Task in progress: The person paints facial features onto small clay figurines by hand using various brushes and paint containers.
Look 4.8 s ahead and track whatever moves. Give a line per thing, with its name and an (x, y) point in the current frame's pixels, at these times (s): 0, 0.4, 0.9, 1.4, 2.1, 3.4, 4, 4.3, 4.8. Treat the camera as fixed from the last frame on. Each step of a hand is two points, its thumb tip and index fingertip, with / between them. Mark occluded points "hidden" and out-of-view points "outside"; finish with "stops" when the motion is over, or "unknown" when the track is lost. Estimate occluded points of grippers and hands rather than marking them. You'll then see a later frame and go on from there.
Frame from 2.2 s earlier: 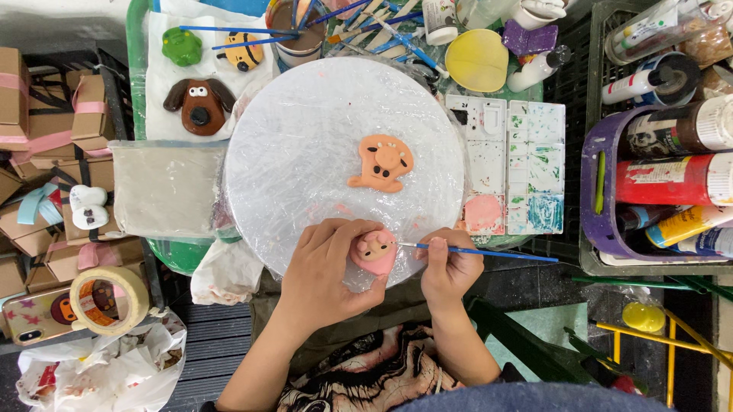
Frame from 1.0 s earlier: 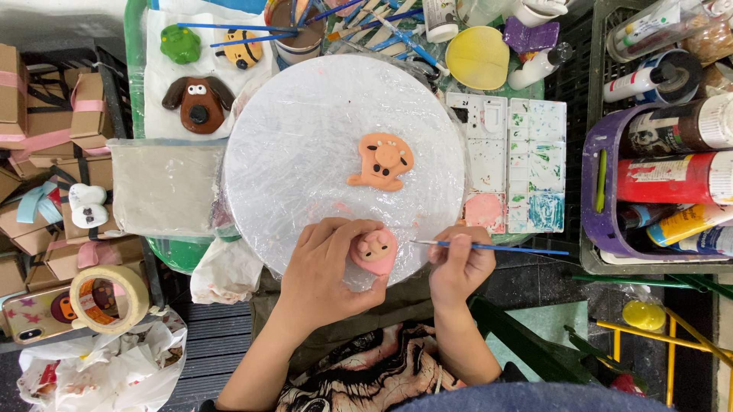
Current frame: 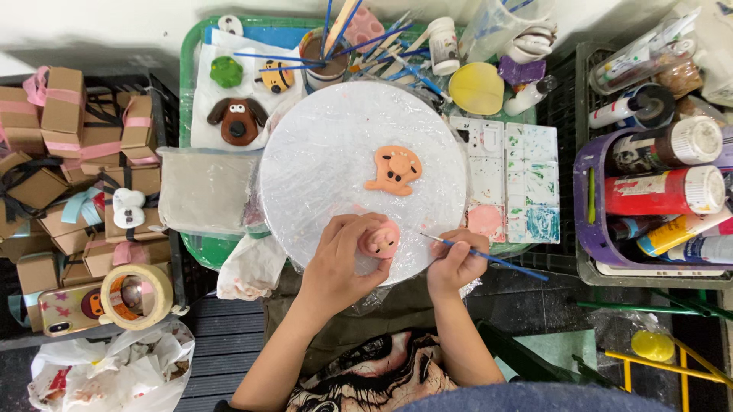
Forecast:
pink clay face figurine: (380, 239) (376, 245) (371, 251) (371, 251) (340, 249) (336, 238) (362, 241) stops
thin blue paintbrush: (483, 255) (482, 264) (476, 260) (473, 258) (473, 259) (473, 260) (419, 320) (419, 324) (427, 319)
left hand: (387, 260)/(377, 221) (391, 260)/(365, 223) (396, 269)/(355, 216) (370, 273)/(357, 230) (363, 260)/(318, 232) (311, 249)/(340, 220) (353, 260)/(353, 223) (362, 263)/(357, 224) (364, 263)/(356, 225)
right hand: (465, 242)/(458, 239) (456, 248)/(454, 240) (451, 241)/(450, 236) (448, 239)/(448, 233) (449, 240)/(449, 234) (448, 242)/(447, 235) (410, 300)/(405, 281) (401, 310)/(399, 288) (416, 300)/(411, 281)

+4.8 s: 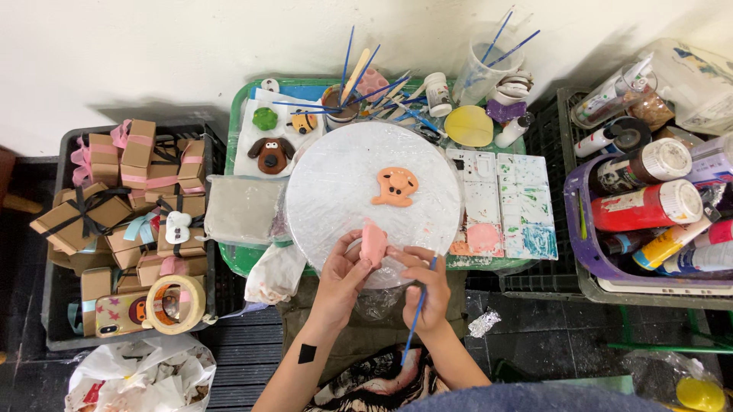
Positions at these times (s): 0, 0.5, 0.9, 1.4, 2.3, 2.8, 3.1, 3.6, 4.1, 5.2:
pink clay face figurine: (372, 243) (356, 225) (364, 226) (372, 234) (386, 244) stops
thin blue paintbrush: (420, 302) (418, 288) (417, 293) (413, 296) (414, 295) (413, 294) (412, 295) (411, 294) (411, 293) (467, 283)
left hand: (368, 258)/(364, 230) (343, 234)/(357, 213) (354, 236)/(360, 215) (387, 255)/(358, 221) (395, 266)/(366, 231) (394, 269)/(366, 238) stops
right hand: (410, 283)/(407, 271) (411, 269)/(409, 270) (410, 276)/(408, 270) (407, 276)/(407, 273) (407, 277)/(407, 272) (407, 276)/(407, 272) (405, 276)/(407, 272) (404, 276)/(407, 273) (404, 276)/(406, 273) (449, 270)/(446, 261)

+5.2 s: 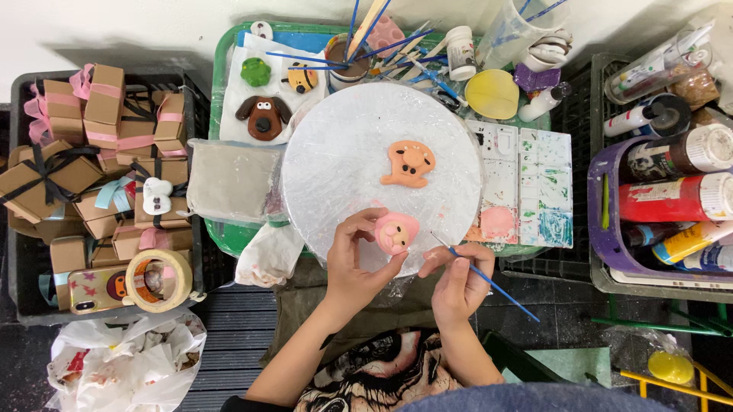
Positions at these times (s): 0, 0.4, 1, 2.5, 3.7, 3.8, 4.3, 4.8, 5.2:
pink clay face figurine: (396, 232) (398, 232) (398, 234) (381, 223) (432, 228) stops
thin blue paintbrush: (483, 276) (493, 276) (487, 272) (485, 265) (564, 301) (528, 301) (414, 299) (328, 255) (324, 203)
left hand: (404, 255)/(374, 223) (403, 254)/(374, 223) (404, 256)/(376, 223) (387, 252)/(350, 214) (373, 265)/(376, 258) (384, 269)/(385, 262) (401, 281)/(403, 271) (329, 241)/(332, 239) (330, 210)/(321, 212)
right hand: (465, 261)/(460, 250) (467, 264)/(460, 255) (463, 262)/(459, 255) (462, 254)/(461, 247) (538, 262)/(546, 264) (508, 269)/(515, 269) (410, 289)/(423, 288) (422, 273)/(431, 272) (443, 251)/(448, 247)

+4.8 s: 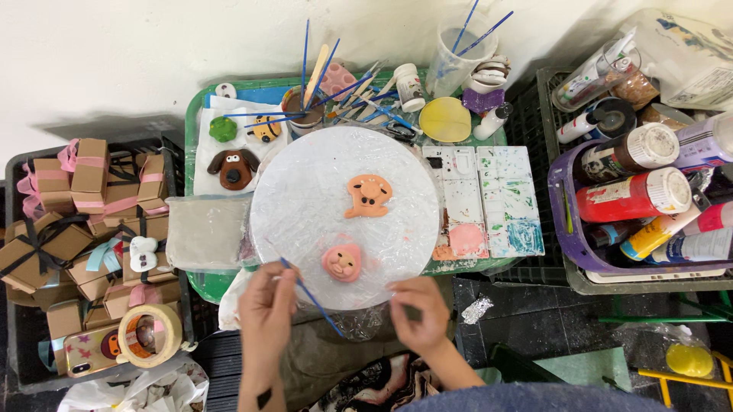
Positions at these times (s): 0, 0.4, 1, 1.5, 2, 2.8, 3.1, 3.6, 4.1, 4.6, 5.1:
thin blue paintbrush: (305, 288) (293, 239) (305, 231) (308, 237) (294, 244) stops
light blue sculpting tool with white tips: (397, 118) (397, 118) (397, 118) (397, 118) (397, 118) (397, 118) (397, 118) (397, 118) (532, 235) (511, 275) (499, 271)
left hand: (298, 275)/(301, 274) (293, 247)/(284, 249) (311, 231)/(303, 226) (311, 244)/(306, 230) (277, 282)/(270, 277) (277, 257)/(275, 247) (279, 258)/(274, 245) (280, 272)/(273, 256) (338, 270)/(338, 255) (349, 263)/(344, 241) (349, 261)/(338, 237)
right hand: (392, 296)/(397, 294) (410, 271)/(413, 267) (423, 256)/(421, 253) (424, 255)/(422, 251) (495, 253)/(501, 250) (469, 254)/(475, 245) (466, 230)/(465, 223) (394, 120)/(394, 106) (525, 243)/(522, 225) (515, 274)/(511, 270) (493, 266)/(493, 263)

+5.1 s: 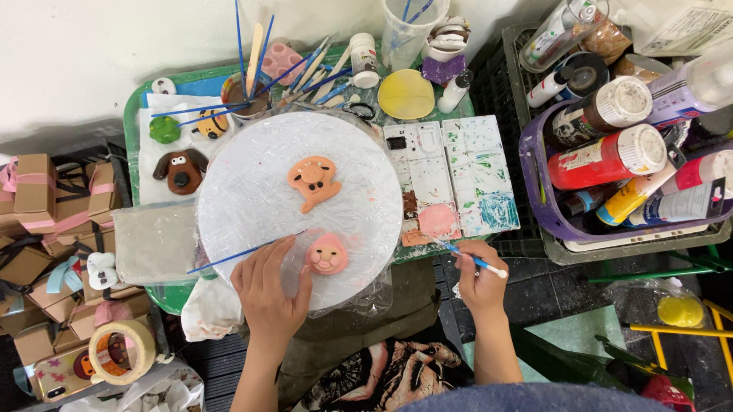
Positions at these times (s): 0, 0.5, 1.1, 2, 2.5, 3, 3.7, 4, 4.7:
light blue sculpting tool with white tips: (470, 256) (457, 255) (462, 254) (469, 245) (465, 240) (460, 243) (472, 234) (456, 231) (458, 236)
right hand: (462, 251)/(464, 248) (454, 248)/(453, 249) (462, 248)/(462, 246) (470, 240)/(467, 240) (478, 236)/(473, 235) (467, 237)/(464, 237) (484, 230)/(479, 228) (465, 227)/(461, 226) (472, 238)/(467, 234)

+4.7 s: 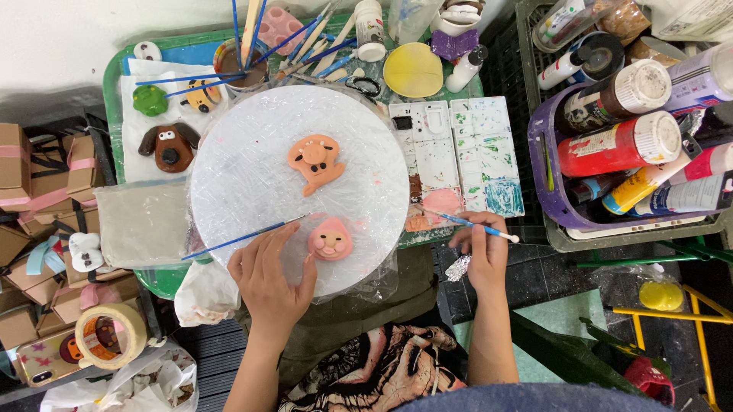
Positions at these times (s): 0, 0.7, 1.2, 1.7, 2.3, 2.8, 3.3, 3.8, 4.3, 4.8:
light blue sculpting tool with white tips: (472, 224) (472, 238) (472, 232) (477, 231) (472, 221) (474, 227) (509, 245) (509, 252) (382, 64) (374, 11)
right hand: (480, 225)/(475, 221) (468, 232)/(467, 229) (474, 227)/(470, 225) (481, 226)/(476, 223) (474, 218)/(472, 215) (478, 227)/(476, 222) (512, 228)/(509, 233) (508, 225)/(488, 219) (383, 99)/(382, 84) (374, 47)/(366, 16)

